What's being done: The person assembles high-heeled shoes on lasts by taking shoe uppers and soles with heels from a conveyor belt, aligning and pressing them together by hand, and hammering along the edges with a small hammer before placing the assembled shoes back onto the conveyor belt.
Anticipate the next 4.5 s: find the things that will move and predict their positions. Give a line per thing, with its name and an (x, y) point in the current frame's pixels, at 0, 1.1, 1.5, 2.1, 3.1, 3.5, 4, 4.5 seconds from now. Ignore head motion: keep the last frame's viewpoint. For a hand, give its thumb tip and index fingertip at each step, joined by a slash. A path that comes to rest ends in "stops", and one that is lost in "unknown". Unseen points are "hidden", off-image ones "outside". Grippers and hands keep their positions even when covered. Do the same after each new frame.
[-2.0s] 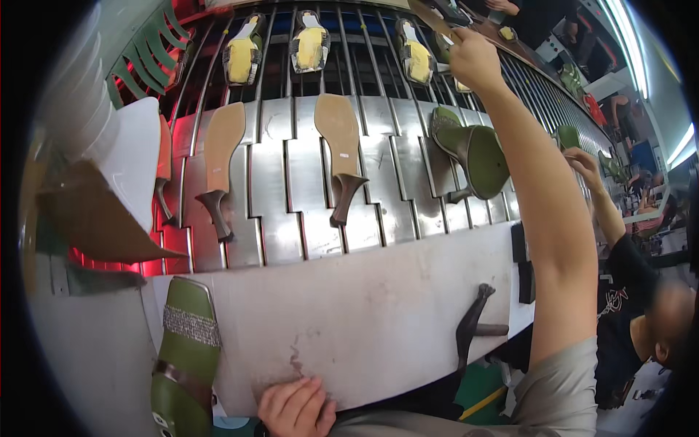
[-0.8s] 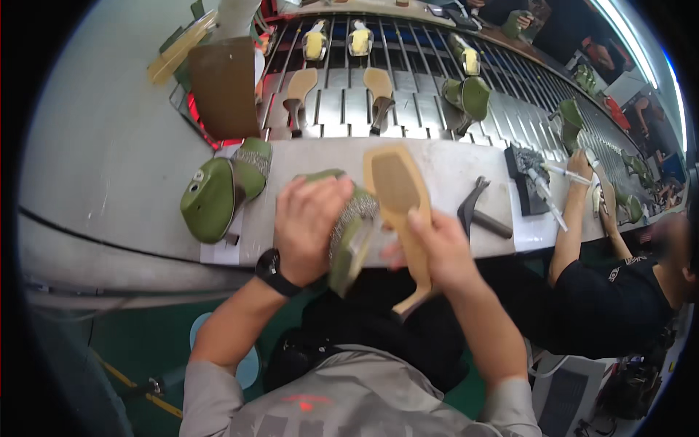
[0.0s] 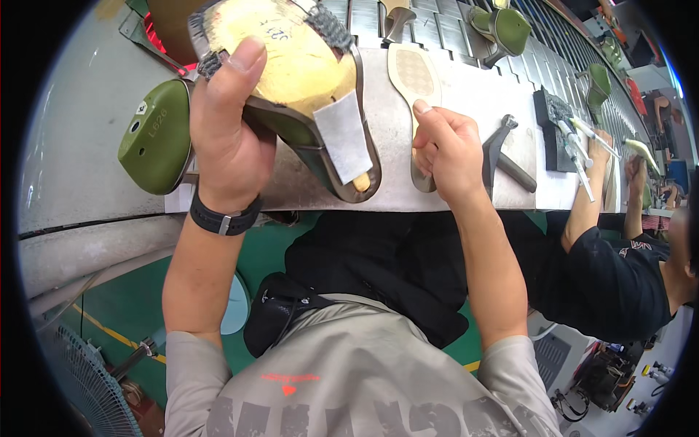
green shoe last with metallic and glitter-strap upper: (295, 93) (371, 147) (262, 176) (262, 179) (289, 193) (292, 184) (296, 144) (276, 103)
left hand: (226, 66)/(262, 34) (361, 175)/(368, 73) (227, 133)/(277, 66) (233, 138)/(300, 72) (280, 181)/(275, 91) (316, 172)/(278, 88) (300, 105)/(281, 51) (229, 28)/outside
right hand: (421, 101)/(417, 140) (424, 188)/(470, 108) (365, 217)/(348, 179) (372, 245)/(387, 218) (401, 196)/(421, 173) (397, 198)/(412, 181) (398, 196)/(414, 125) (481, 124)/(473, 111)

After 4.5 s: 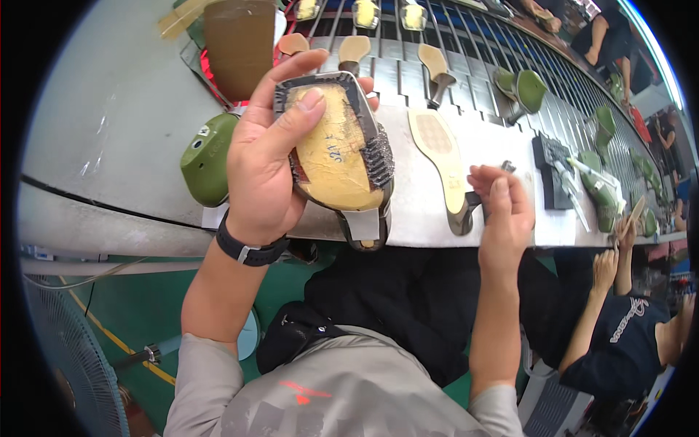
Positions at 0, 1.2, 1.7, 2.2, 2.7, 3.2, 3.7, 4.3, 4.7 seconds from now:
green shoe last with metallic and glitter-strap upper: (339, 153) (394, 183) (366, 183) (366, 191) (386, 184) (346, 201) (380, 171) (404, 171) (412, 147)
tan sole with metallic high heel: (446, 164) (426, 298) (390, 243) (379, 236) (372, 235) (378, 260) (412, 161) (411, 144) (409, 141)
left hand: (310, 88)/(332, 58) (401, 152)/(414, 112) (393, 289)/(424, 161) (403, 290)/(427, 169) (358, 186)/(425, 173) (372, 205)/(374, 196) (387, 75)/(423, 95) (425, 94)/(447, 80) (423, 163)/(445, 82)
right hand: (489, 173)/(483, 162) (440, 295)/(416, 278) (410, 275)/(387, 268) (411, 278)/(395, 276) (402, 273)/(381, 280) (365, 289)/(367, 304) (464, 169)/(421, 182) (483, 165)/(442, 163) (470, 166)/(437, 169)

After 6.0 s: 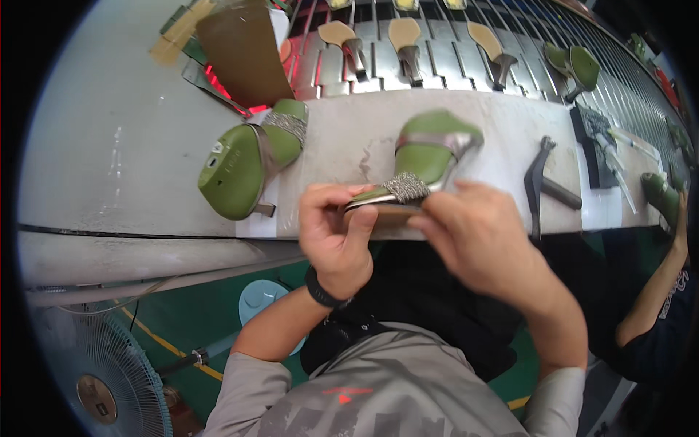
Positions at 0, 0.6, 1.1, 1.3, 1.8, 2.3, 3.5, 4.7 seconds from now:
green shoe last with metallic and glitter-strap upper: (421, 158) (439, 147) (443, 146) (442, 144) (438, 160) (416, 184) (411, 179) (423, 192)
tan sole with metallic high heel: (402, 213) (431, 202) (448, 192) (448, 188) (464, 181) (440, 215) (436, 183) (448, 190)
left hand: (376, 204)/(350, 188) (411, 194)/(419, 175) (428, 189)/(423, 175) (430, 188)/(423, 175) (469, 125)/(453, 102) (437, 148)/(447, 132) (430, 91)/(442, 104) (439, 85)/(459, 110)
right hand: (421, 224)/(443, 220) (458, 198)/(469, 187) (465, 189)/(483, 179) (463, 185)/(482, 175) (493, 174)/(501, 168) (470, 210)/(458, 162) (454, 150)/(443, 114) (432, 154)/(449, 136)

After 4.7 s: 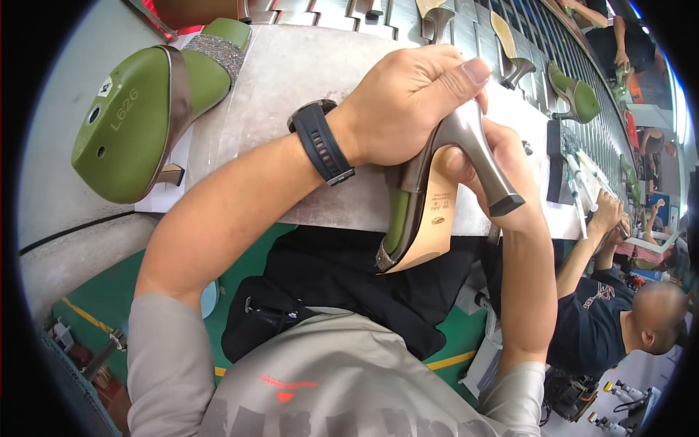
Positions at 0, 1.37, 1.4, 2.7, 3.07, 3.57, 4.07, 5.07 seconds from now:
green shoe last with metallic and glitter-strap upper: (406, 191) (428, 200) (429, 200) (420, 173) (418, 168) (428, 170) (435, 174) (442, 175)
tan sole with metallic high heel: (441, 197) (460, 203) (460, 203) (408, 215) (397, 216) (410, 212) (425, 212) (432, 212)
small dark hammer: (497, 227) (497, 227) (497, 227) (497, 227) (497, 227) (497, 227) (497, 227) (512, 190)
left hand: (488, 69)/(480, 102) (503, 62)/(482, 101) (503, 63)/(481, 99) (388, 241)/(410, 176) (393, 236)/(413, 177) (390, 231)/(429, 170) (411, 246)/(436, 152) (448, 200)/(486, 113)
right hand: (433, 147)/(446, 125) (453, 146)/(469, 166) (454, 146)/(468, 162) (402, 223)/(444, 149) (417, 208)/(443, 145) (427, 203)/(451, 140) (448, 205)/(473, 133) (511, 198)/(520, 167)

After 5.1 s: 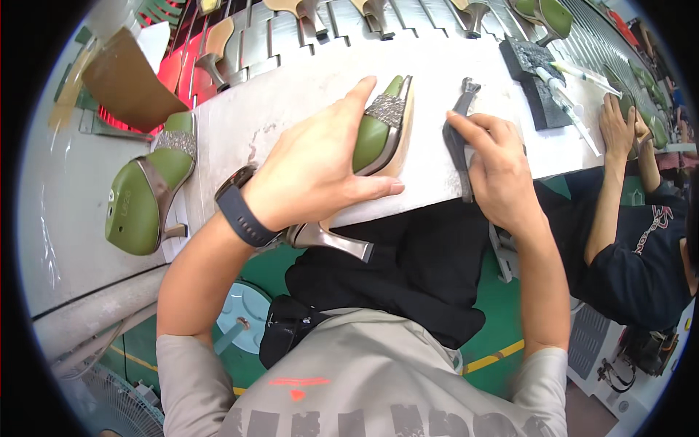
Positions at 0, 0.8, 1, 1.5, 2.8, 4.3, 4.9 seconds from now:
green shoe last with metallic and glitter-strap upper: (360, 158) (362, 152) (363, 152) (363, 152) (354, 162) (370, 161) (345, 137)
tan sole with metallic high heel: (366, 197) (381, 182) (379, 176) (378, 177) (359, 195) (381, 182) (410, 130)
small dark hammer: (459, 137) (476, 139) (480, 120) (468, 82) (371, 261) (484, 105) (523, 133)
left hand: (385, 179)/(374, 79) (389, 185)/(391, 71) (390, 186)/(384, 75) (383, 190)/(379, 79) (377, 150)/(363, 130) (396, 177)/(380, 103) (415, 163)/(421, 33)
right hand: (476, 146)/(465, 109) (441, 148)/(434, 113) (448, 130)/(437, 109) (438, 83)/(430, 77) (345, 260)/(344, 210) (445, 89)/(441, 86) (492, 109)/(476, 98)

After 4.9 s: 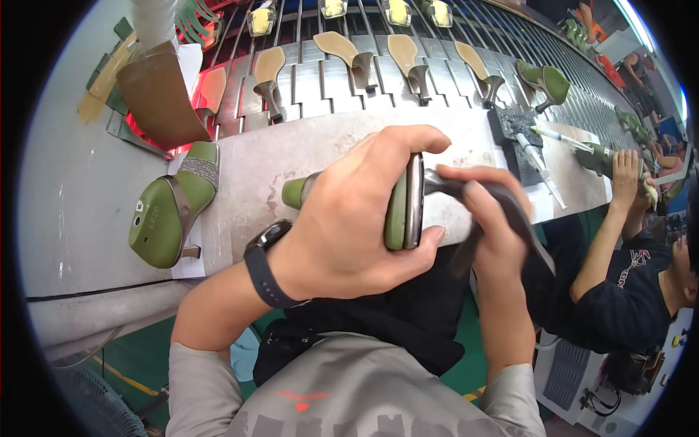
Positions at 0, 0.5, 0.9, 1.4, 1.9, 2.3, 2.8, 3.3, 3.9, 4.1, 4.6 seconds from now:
green shoe last with metallic and glitter-strap upper: (377, 202) (359, 221) (321, 221) (320, 217) (317, 214) (316, 217) (318, 211) (319, 217) (319, 214) stops
tan sole with metallic high heel: (422, 202) (433, 265) (344, 204) (346, 201) (344, 200) (343, 200) (341, 200) (345, 208) (340, 200) (341, 197) (348, 201)
small dark hammer: (497, 202) (520, 268) (440, 296) (442, 236) (417, 294) (426, 308) (419, 290) (392, 163) (389, 158) (363, 142) (371, 133)
left hand: (421, 224)/(438, 136) (423, 254)/(462, 189) (381, 271)/(354, 227) (357, 253)/(354, 233) (356, 256)/(357, 236) (365, 260)/(351, 235) (358, 257)/(355, 239) (364, 266)/(361, 255) (341, 260)/(319, 155) (345, 253)/(322, 154) (347, 255)/(324, 154)
right hand: (477, 184)/(466, 174) (511, 289)/(508, 231) (416, 299)/(411, 278) (419, 250)/(416, 222) (385, 301)/(382, 273) (402, 325)/(401, 289) (392, 302)/(399, 269) (363, 179)/(372, 186) (395, 114)/(392, 136) (357, 100)/(373, 127) (375, 92)/(372, 113)

